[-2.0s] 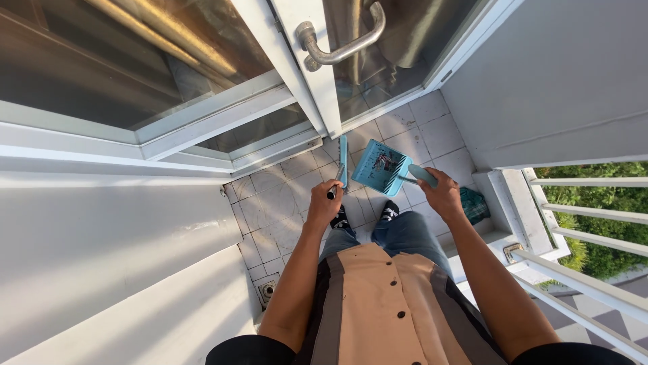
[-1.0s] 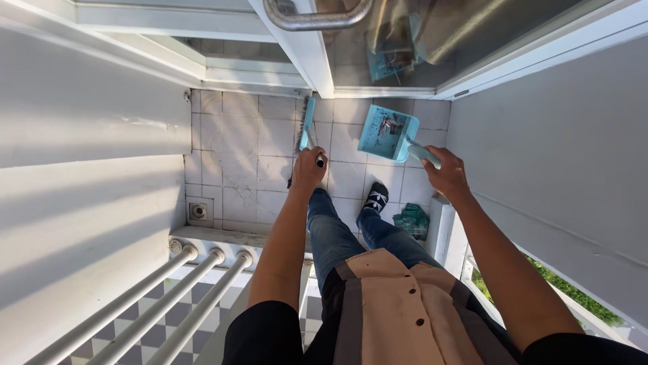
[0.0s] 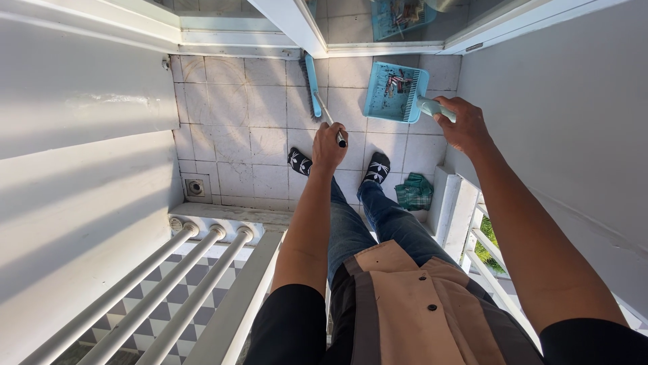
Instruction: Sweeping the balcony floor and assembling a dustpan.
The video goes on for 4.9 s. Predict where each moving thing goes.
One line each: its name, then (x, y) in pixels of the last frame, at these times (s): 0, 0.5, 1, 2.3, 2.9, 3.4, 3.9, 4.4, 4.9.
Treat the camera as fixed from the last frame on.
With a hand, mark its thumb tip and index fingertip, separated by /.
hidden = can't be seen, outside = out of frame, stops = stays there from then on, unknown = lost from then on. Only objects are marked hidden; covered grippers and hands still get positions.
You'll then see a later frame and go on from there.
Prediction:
light blue broom with metal handle: (315, 91) (333, 98) (346, 97) (376, 111) (327, 94) (341, 80) (358, 79) (379, 84) (390, 107)
light blue long-handled dustpan: (396, 93) (399, 95) (401, 96) (405, 108) (396, 99) (400, 89) (401, 86) (405, 88) (404, 131)
left hand: (343, 130)/(342, 129) (362, 138)/(362, 137) (369, 136)/(369, 136) (355, 141)/(359, 137) (348, 144)/(348, 139) (362, 132)/(362, 130) (366, 129)/(367, 127) (363, 121)/(366, 119) (354, 144)/(360, 142)
right hand: (435, 116)/(433, 101) (433, 121)/(433, 103) (431, 124)/(430, 106) (434, 131)/(434, 113) (427, 131)/(426, 110) (420, 133)/(420, 113) (419, 130)/(415, 112) (417, 132)/(413, 114) (429, 177)/(441, 161)

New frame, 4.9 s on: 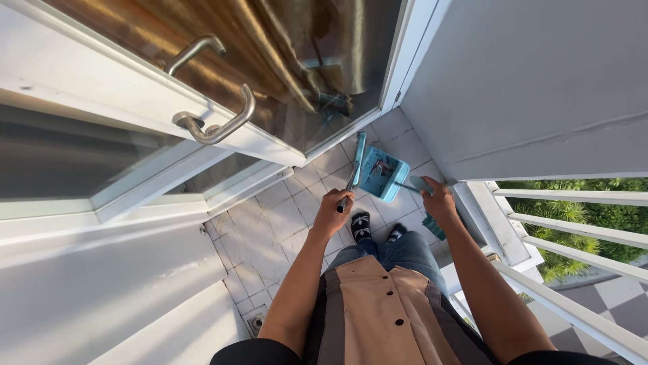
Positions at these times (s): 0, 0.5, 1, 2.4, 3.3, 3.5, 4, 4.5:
light blue broom with metal handle: (357, 162) (381, 163) (379, 166) (370, 118) (377, 128) (379, 135) (379, 151) (385, 166)
light blue long-handled dustpan: (383, 173) (405, 185) (422, 200) (408, 168) (409, 171) (410, 173) (404, 180) (403, 185)
left hand: (350, 198)/(353, 195) (369, 204)/(371, 200) (373, 209)/(375, 204) (354, 160)/(355, 158) (368, 167)/(369, 167) (367, 174)/(369, 173) (368, 188)/(369, 186) (373, 197)/(373, 196)
right hand: (422, 191)/(422, 176) (439, 210)/(441, 193) (436, 223)/(436, 207) (422, 206)/(425, 193) (421, 206)/(424, 193) (419, 206)/(421, 193) (416, 208)/(419, 194) (409, 209)/(413, 195)

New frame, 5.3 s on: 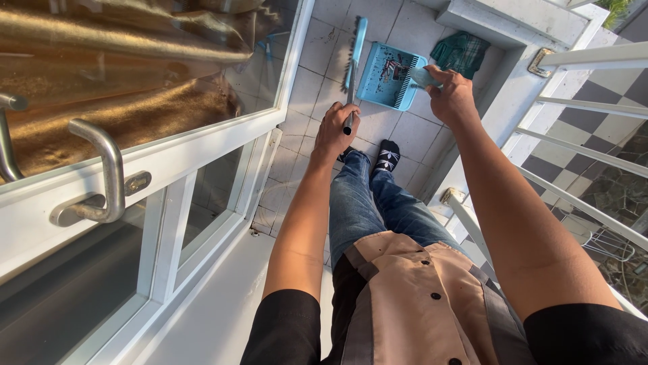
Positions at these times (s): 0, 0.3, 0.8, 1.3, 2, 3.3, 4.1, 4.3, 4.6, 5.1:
light blue broom with metal handle: (355, 59) (340, 39) (329, 55) (341, 62) (369, 79) (339, 31) outside outside outside outside
light blue long-handled dustpan: (392, 77) (393, 75) (391, 72) (390, 73) (395, 80) (396, 75) outside outside outside outside
left hand: (356, 116)/(357, 111) (357, 109)/(357, 104) (358, 111)/(356, 106) (362, 116)/(361, 112) (375, 127)/(376, 123) (344, 114)/(347, 107) (314, 27)/(313, 21) (316, 22)/(314, 24) (310, 9)/(310, 11) (316, 21)/(318, 18)
right hand: (430, 89)/(424, 68) (429, 87)/(424, 68) (427, 87)/(422, 68) (426, 89)/(420, 69) (422, 94)/(417, 75) (412, 101)/(417, 86) (381, 19)/outside outside outside outside

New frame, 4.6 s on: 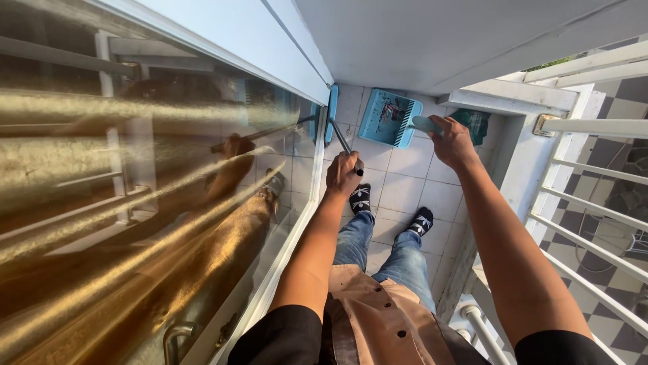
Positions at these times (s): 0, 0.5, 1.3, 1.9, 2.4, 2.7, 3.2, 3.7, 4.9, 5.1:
light blue broom with metal handle: (331, 118) (344, 113) (373, 123) (348, 122) (338, 119) (347, 119) (356, 122) (374, 127) (417, 201) (435, 215)
light blue long-handled dustpan: (390, 119) (391, 116) (397, 123) (394, 126) (393, 124) (394, 125) (395, 124) (399, 126) (439, 231) (452, 250)
left hand: (358, 159)/(356, 158) (363, 165)/(362, 160) (372, 171)/(374, 167) (368, 176)/(367, 171) (359, 166)/(358, 161) (362, 163)/(362, 159) (366, 164)/(368, 160) (369, 168)/(373, 163) (412, 231)/(412, 225) (431, 242)/(431, 236)
right hand: (429, 132)/(428, 118) (424, 132)/(424, 118) (423, 137)/(423, 122) (423, 137)/(424, 123) (422, 136)/(423, 123) (422, 137)/(423, 123) (421, 138)/(423, 124) (418, 139)/(420, 124) (485, 238)/(488, 218) (495, 256)/(501, 233)

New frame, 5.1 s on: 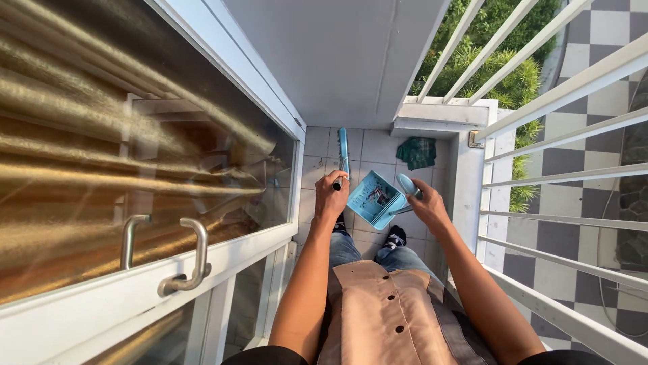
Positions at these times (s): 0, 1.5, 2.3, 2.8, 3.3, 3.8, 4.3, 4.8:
light blue broom with metal handle: (344, 154) (350, 117) (351, 99) (353, 96) (358, 106) (358, 114) (354, 113) (356, 94)
light blue long-handled dustpan: (376, 200) (377, 155) (364, 130) stops
left hand: (345, 176)/(346, 174) (345, 138)/(351, 138) (336, 144)/(344, 139) (339, 147)/(345, 141) (344, 147)/(348, 143) (342, 152)/(346, 150) (347, 144)/(348, 145) (340, 147)/(346, 137)
right hand: (407, 195)/(411, 180) (406, 177)/(406, 169) (380, 154)/(386, 153) (373, 147)/(375, 149) (380, 148)/(381, 152) (381, 148)/(383, 151) (383, 148)/(385, 151) (378, 146)/(380, 150)

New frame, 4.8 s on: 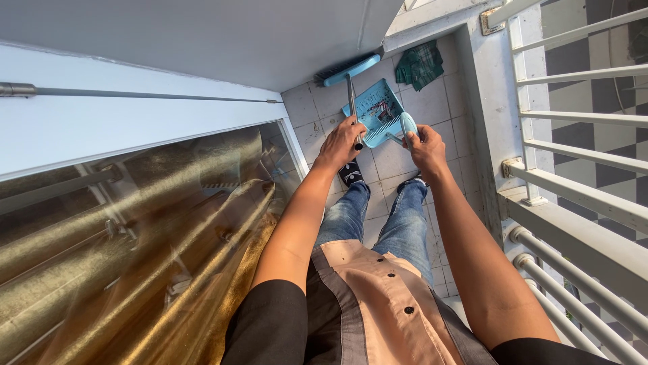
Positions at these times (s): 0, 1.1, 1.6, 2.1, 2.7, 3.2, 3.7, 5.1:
light blue broom with metal handle: (350, 73) (365, 102) (373, 127) (376, 156) (393, 184) (407, 191) (407, 212) (407, 230)
light blue long-handled dustpan: (377, 113) (382, 116) (388, 131) (412, 158) (440, 173) (444, 187) (444, 198) (446, 226)
left hand: (359, 148)/(361, 136) (370, 151)/(368, 149) (361, 161)/(357, 157) (376, 175)/(371, 175) (398, 196)/(393, 196) (410, 206)/(404, 205) (403, 211)/(393, 208) (430, 244)/(419, 237)
right hand: (408, 132)/(408, 132) (409, 132)/(409, 130) (424, 158)/(425, 148) (462, 178)/(462, 159) (500, 191)/(497, 177) (514, 202)/(508, 186) (490, 225)/(490, 208) (489, 269)/(496, 245)

